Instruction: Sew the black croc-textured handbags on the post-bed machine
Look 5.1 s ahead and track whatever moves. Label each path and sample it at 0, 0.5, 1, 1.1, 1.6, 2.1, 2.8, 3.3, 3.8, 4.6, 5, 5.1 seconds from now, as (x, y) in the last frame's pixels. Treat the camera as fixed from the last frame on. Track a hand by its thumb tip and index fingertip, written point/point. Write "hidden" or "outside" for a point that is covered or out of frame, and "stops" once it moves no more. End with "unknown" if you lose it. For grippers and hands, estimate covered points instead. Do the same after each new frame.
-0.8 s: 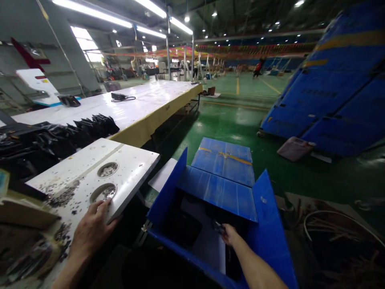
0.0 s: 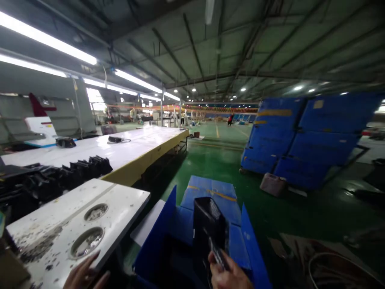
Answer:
black croc-textured handbag: (209, 237) outside hidden hidden hidden hidden hidden outside outside outside outside outside

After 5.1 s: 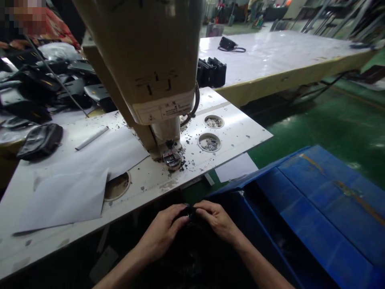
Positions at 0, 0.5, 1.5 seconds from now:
black croc-textured handbag: (189, 245) (191, 252) (185, 261)
left hand: (189, 216)/(194, 209) (184, 221)/(189, 224) (184, 239)/(184, 232)
right hand: (196, 210)/(191, 211) (197, 247)/(196, 218) (191, 237)/(193, 229)

